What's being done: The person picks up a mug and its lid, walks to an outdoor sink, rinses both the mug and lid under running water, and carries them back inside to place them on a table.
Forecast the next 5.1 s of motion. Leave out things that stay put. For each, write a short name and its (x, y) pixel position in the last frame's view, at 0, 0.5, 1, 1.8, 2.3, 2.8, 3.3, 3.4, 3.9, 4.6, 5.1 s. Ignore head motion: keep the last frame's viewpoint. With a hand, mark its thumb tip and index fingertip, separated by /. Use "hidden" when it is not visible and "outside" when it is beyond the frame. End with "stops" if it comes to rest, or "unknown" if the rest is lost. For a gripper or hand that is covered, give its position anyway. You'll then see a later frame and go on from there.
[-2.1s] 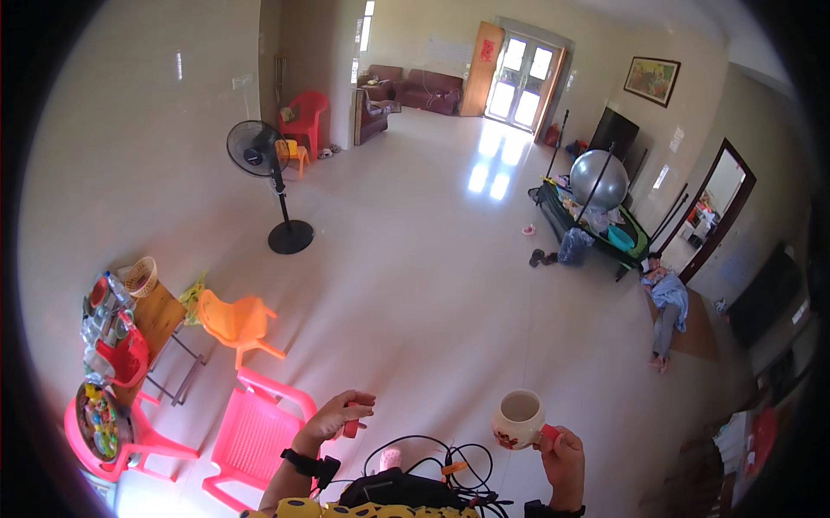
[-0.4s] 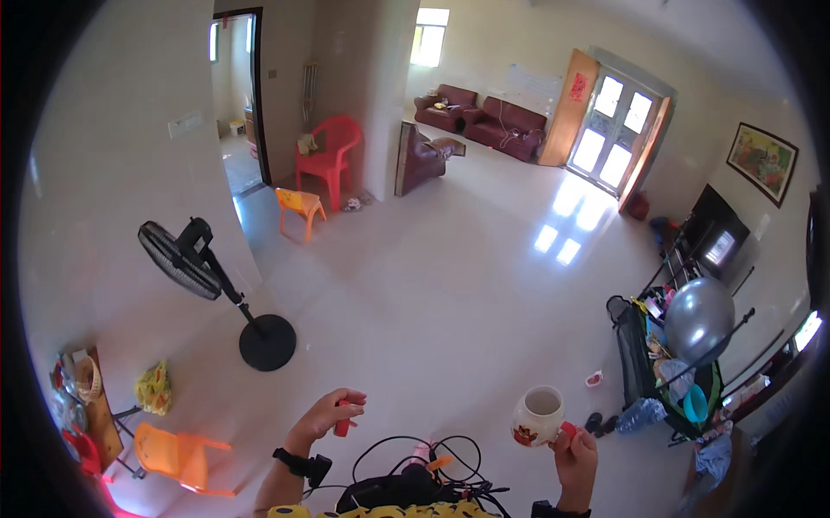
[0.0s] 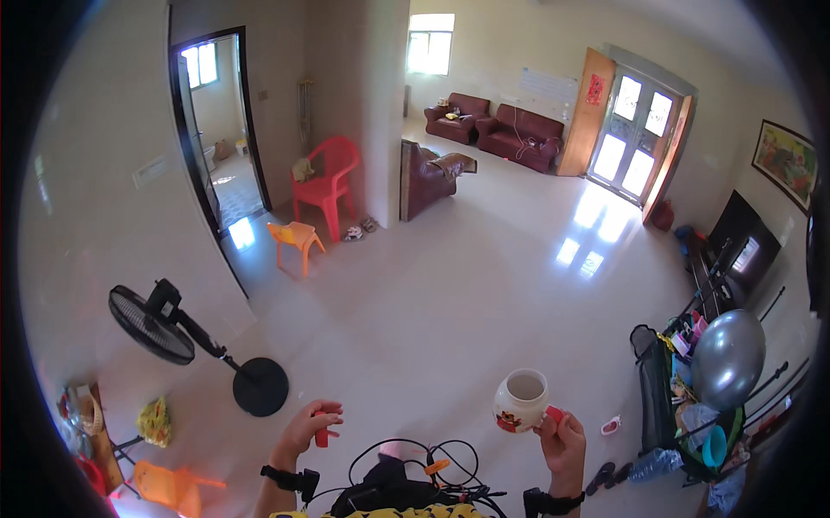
white mug with red handle: (521, 400) (531, 278) (544, 217) (538, 166) (538, 146) (533, 134) (539, 132) (538, 130) (530, 120) (520, 111) (503, 103)
red mug lid: (322, 431) (386, 290) (444, 224) (478, 166) (492, 150) (496, 137) (507, 131) (509, 131) (506, 123) (503, 116) (488, 109)
left hand: (335, 411)/(338, 403) (399, 275)/(400, 277) (454, 213)/(451, 217) (484, 161)/(482, 165) (496, 146)/(494, 150) (500, 133)/(498, 138) (510, 126)/(508, 131) (512, 126)/(510, 130) (508, 119)/(507, 123) (504, 112)/(502, 116) (489, 106)/(488, 108)
right hand: (569, 407)/(553, 412) (564, 281)/(556, 289) (566, 217)/(559, 223) (553, 163)/(549, 167) (550, 145)/(548, 147) (543, 131)/(540, 134) (549, 131)/(545, 132) (547, 128)/(543, 129) (537, 117)/(535, 119) (527, 108)/(524, 110) (509, 100)/(508, 103)

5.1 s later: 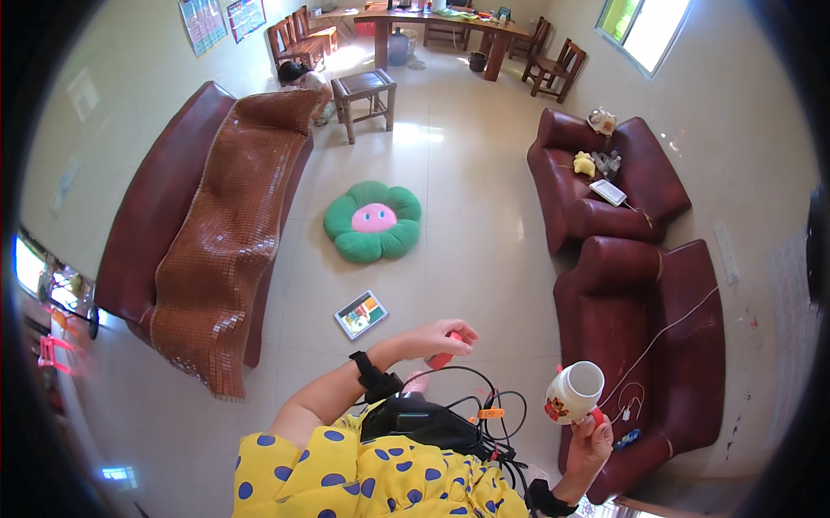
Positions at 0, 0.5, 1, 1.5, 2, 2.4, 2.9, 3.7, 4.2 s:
white mug with red handle: (573, 392) (611, 259) (586, 145) (564, 95) (545, 61) (523, 40) (515, 27) (478, 11) (458, 5)
red mug lid: (442, 355) (495, 243) (502, 154) (496, 98) (496, 69) (476, 48) (470, 32) (448, 14) (434, 11)
left hand: (467, 346)/(475, 336) (514, 228)/(512, 227) (514, 140)/(510, 143) (504, 88)/(501, 93) (500, 62)/(497, 66) (481, 42)/(479, 46) (473, 27)/(471, 31) (449, 10)/(447, 13) (435, 8)/(434, 10)
right hand: (609, 420)/(592, 413) (644, 274)/(634, 272) (613, 150)/(606, 151) (587, 96)/(583, 100) (563, 59)/(558, 62) (539, 38)/(535, 40) (528, 25)/(525, 27) (488, 8)/(485, 10) (465, 1)/(466, 3)

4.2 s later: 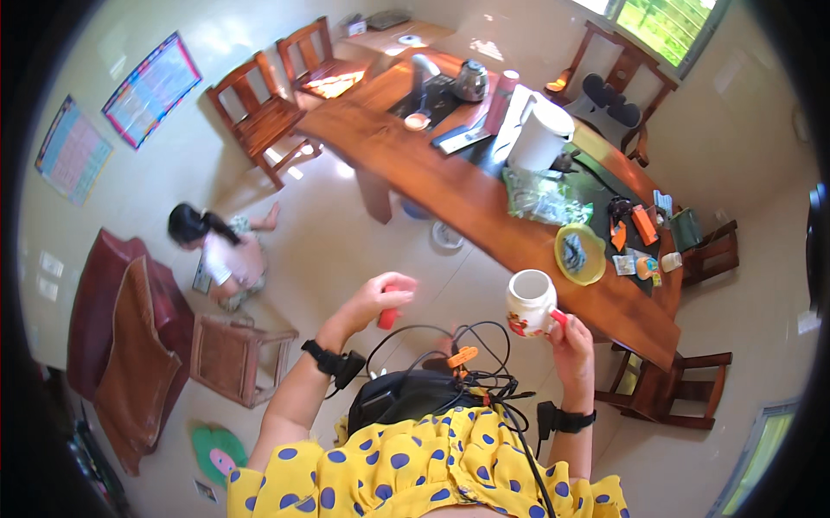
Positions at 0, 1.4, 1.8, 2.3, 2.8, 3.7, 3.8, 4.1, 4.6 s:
white mug with red handle: (530, 303) (488, 169) (484, 170) (489, 188) (491, 200) (492, 189) stops
red mug lid: (388, 315) (438, 156) (445, 157) (445, 157) (454, 164) (468, 180) (469, 180) (466, 180) (461, 174)
clear and green plastic bag: (545, 198) (545, 198) (545, 198) (545, 198) (545, 198) (546, 182) (547, 183) (550, 186) (550, 175)
left hand: (407, 297)/(412, 287) (442, 156)/(445, 166) (448, 156)/(452, 166) (442, 153)/(451, 162) (454, 162)/(457, 168) (467, 179)/(466, 177) (466, 180)/(466, 177) (463, 182)/(459, 173) (426, 214)/(418, 209)
right hand: (569, 316)/(560, 330) (502, 178)/(491, 185) (497, 179)/(486, 185) (506, 204)/(499, 211) (507, 215)/(502, 219) (553, 204)/(552, 199) (559, 203)/(558, 199) (580, 186)/(579, 182) (572, 161)/(569, 152)

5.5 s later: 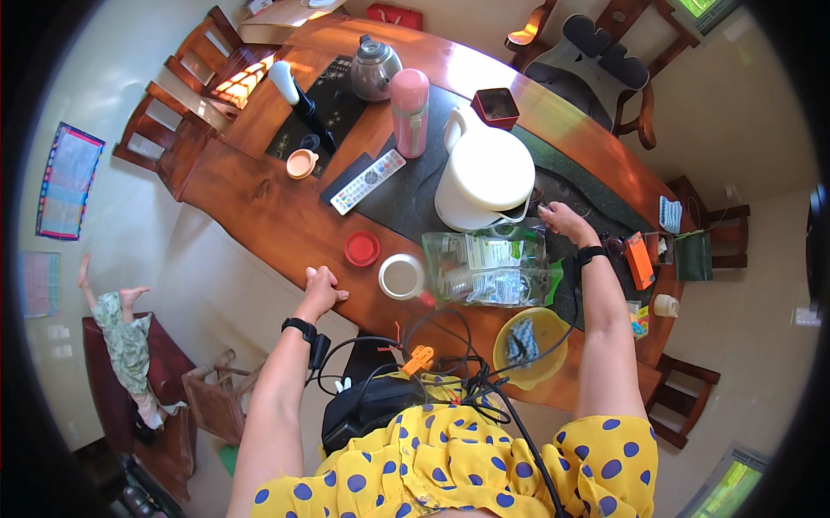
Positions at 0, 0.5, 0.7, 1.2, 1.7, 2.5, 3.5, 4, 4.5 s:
dark brown clay teapot: (534, 199) (553, 198) (554, 219) (496, 260) (447, 244) (441, 233) stops
right hand: (535, 210)/(544, 220) (559, 223)/(563, 235) (564, 246)/(569, 258) (509, 289)/(520, 301) (461, 273)/(480, 283) (457, 262)/(474, 267) stops

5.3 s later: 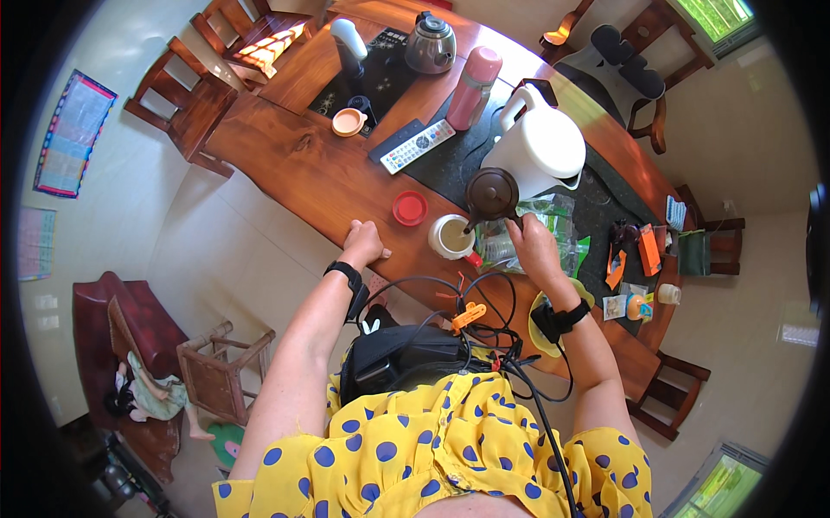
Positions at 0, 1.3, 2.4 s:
dark brown clay teapot: (492, 193) (490, 193) (566, 231)
right hand: (508, 220)/(522, 227) (506, 219)/(521, 226) (572, 252)/(568, 263)

